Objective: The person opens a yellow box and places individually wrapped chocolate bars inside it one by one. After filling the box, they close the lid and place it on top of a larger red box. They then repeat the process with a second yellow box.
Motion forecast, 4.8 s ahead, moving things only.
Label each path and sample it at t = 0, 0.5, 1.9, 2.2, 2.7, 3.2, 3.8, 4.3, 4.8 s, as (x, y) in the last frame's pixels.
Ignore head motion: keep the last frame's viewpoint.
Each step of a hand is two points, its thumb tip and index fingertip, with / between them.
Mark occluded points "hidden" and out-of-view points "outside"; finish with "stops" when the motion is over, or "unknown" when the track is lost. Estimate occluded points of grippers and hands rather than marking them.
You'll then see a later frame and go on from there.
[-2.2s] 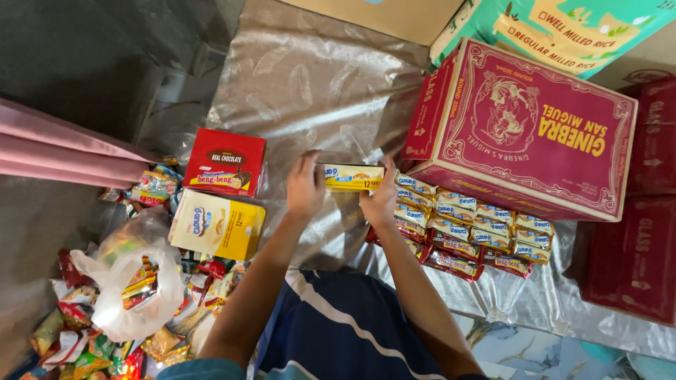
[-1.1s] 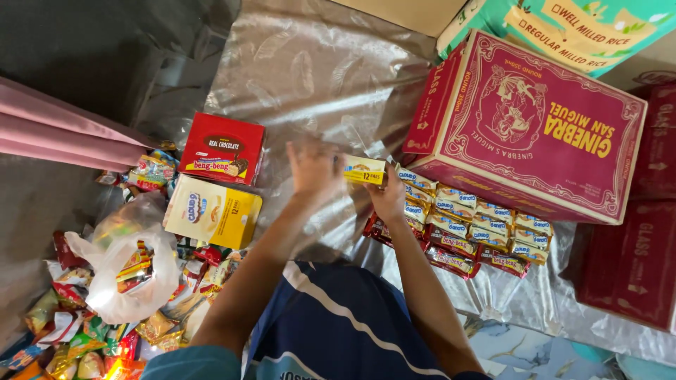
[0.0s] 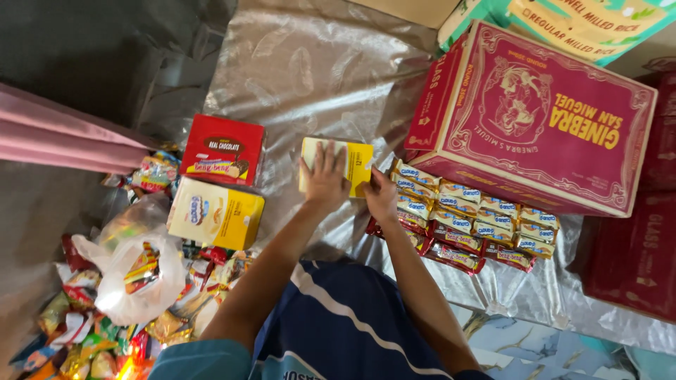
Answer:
yellow Cloud 9 box: (336, 168) (333, 171) (331, 168) (338, 182) (331, 190) (327, 189) (330, 168) (351, 158) (344, 164)
left hand: (345, 183)/(340, 148) (345, 185)/(350, 159) (284, 157)/(296, 150) (289, 156)/(312, 155) (317, 175)/(304, 152) (364, 189)/(361, 158) (349, 157)/(347, 133) (334, 176)/(327, 157) (325, 201)/(326, 174)
right hand: (364, 182)/(370, 165) (363, 186)/(366, 167) (359, 186)/(370, 159) (368, 167)/(374, 168) (361, 172)/(365, 170) (364, 176)/(360, 172) (350, 165)/(357, 146) (339, 202)/(337, 195) (330, 211)/(329, 203)

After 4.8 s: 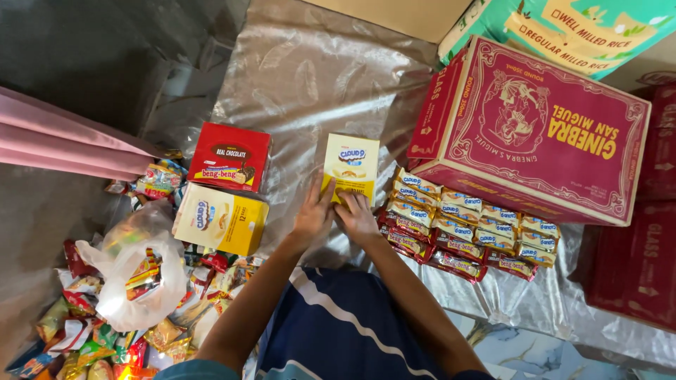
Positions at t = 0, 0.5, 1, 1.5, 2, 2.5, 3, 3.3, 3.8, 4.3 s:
left hand: (331, 205)/(333, 178) (340, 197)/(344, 171) (345, 203)/(343, 174) (350, 208)/(348, 188) (345, 199)/(347, 186) (347, 199)/(334, 168) (349, 189)/(328, 158) (323, 175)/(324, 167) (326, 170)/(306, 127) (345, 163)/(337, 127)
right hand: (335, 215)/(335, 206) (345, 204)/(352, 181) (351, 203)/(352, 176) (349, 211)/(352, 197) (352, 205)/(355, 189) (355, 200)/(361, 181) (368, 179)/(373, 170) (382, 190)/(375, 166) (370, 175)/(377, 157) (359, 187)/(360, 149)

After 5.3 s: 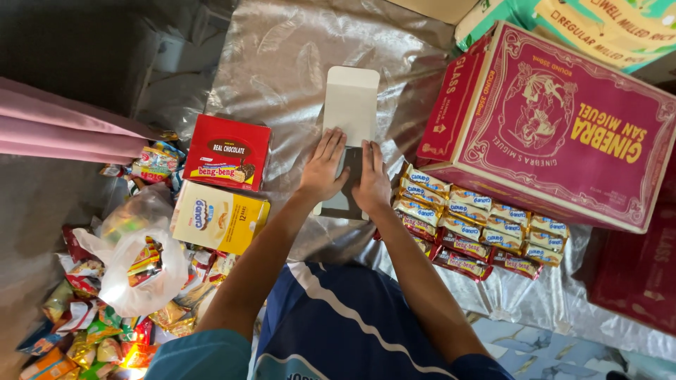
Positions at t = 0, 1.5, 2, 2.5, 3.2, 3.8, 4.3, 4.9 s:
wrapped Cloud 9 bar: (428, 182) (428, 182) (427, 182) (423, 182) (425, 180) (377, 167) (350, 157) (349, 157)
wrapped Cloud 9 bar: hidden (436, 195) (430, 193) (428, 186) (430, 184) (379, 176) (349, 167) (344, 176)
left hand: (347, 170)/(343, 133) (421, 194)/(414, 187) (419, 182)/(416, 175) (420, 181)/(413, 177) (426, 180)/(411, 167) (361, 166)/(354, 158) (338, 175)/(330, 146) (339, 183)/(339, 167)
right hand: (358, 180)/(367, 140) (445, 212)/(448, 200) (444, 196)/(443, 194) (434, 187)/(436, 194) (438, 187)/(441, 198) (396, 177)/(406, 174) (358, 161)/(375, 159) (362, 185)/(363, 172)

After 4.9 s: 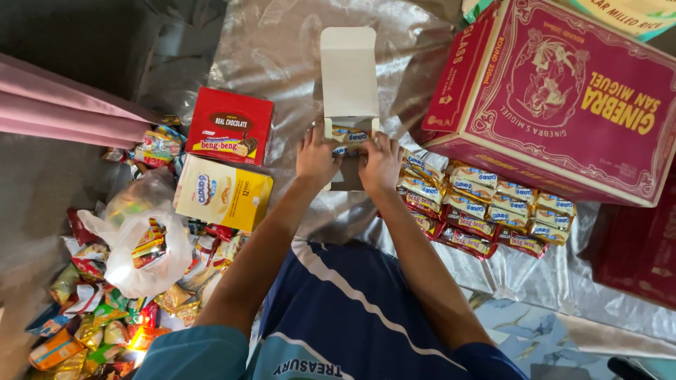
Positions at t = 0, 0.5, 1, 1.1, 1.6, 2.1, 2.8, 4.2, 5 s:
wrapped Cloud 9 bar: (351, 134) (350, 133) (349, 129) (347, 130) (361, 136) (350, 136) (353, 128) (358, 123) (358, 123)
wrapped Cloud 9 bar: (345, 151) (346, 150) (341, 148) (342, 148) (342, 151) (337, 158) (348, 147) (356, 144) (361, 140)
left hand: (340, 158)/(340, 142) (334, 158)/(335, 142) (336, 162)/(341, 153) (336, 162)/(339, 156) (340, 168)/(342, 154) (339, 159)/(335, 156) (354, 174)/(350, 169) (352, 183)/(348, 150) (387, 173)/(391, 145)
right hand: (363, 160)/(364, 147) (360, 167)/(357, 154) (359, 139)/(352, 124) (357, 140)/(348, 122) (364, 141)/(366, 138) (358, 148)/(351, 135) (360, 143)/(354, 136) (361, 178)/(361, 151) (399, 168)/(400, 151)

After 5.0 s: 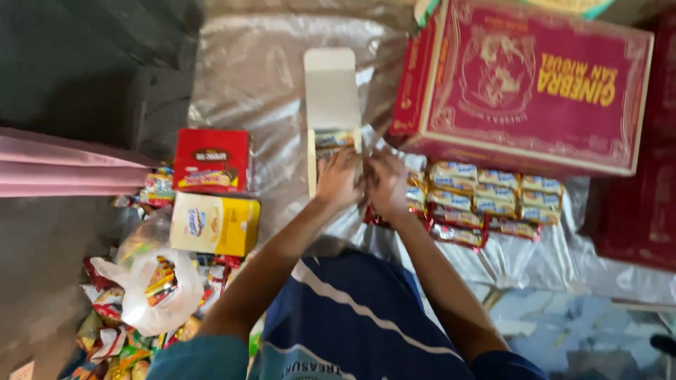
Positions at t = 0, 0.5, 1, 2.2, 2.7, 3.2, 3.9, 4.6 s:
wrapped Cloud 9 bar: (399, 173) (403, 175) (402, 176) (319, 160) (328, 160) (339, 152) (342, 166) (325, 155)
wrapped Cloud 9 bar: hidden hidden (399, 181) (324, 170) (332, 164) (343, 156) (354, 182) (335, 167)
left hand: (360, 182)/(359, 155) (391, 172)/(404, 162) (381, 174)/(394, 167) (314, 174)/(311, 156) (325, 175)/(321, 155) (340, 168)/(326, 156) (331, 185)/(339, 171) (324, 182)/(330, 159)
right hand: (370, 175)/(367, 159) (420, 181)/(414, 168) (406, 189)/(413, 170) (330, 176)/(331, 139) (343, 163)/(357, 126) (354, 153)/(358, 135) (346, 162)/(346, 159) (342, 174)/(337, 157)

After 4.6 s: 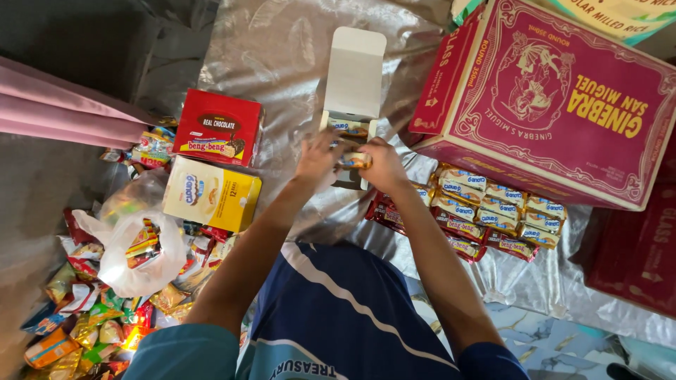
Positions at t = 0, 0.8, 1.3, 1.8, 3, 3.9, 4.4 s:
left hand: (340, 174)/(351, 152) (330, 167)/(331, 135) (327, 170)/(334, 150) (333, 181)/(335, 169) (328, 168)/(332, 160) (351, 174)/(349, 148) (400, 183)/(411, 181)
right hand: (361, 169)/(358, 151) (348, 171)/(352, 153) (365, 172)/(360, 163) (359, 184)/(359, 166) (361, 173)/(356, 165) (360, 177)/(360, 159) (419, 198)/(419, 181)

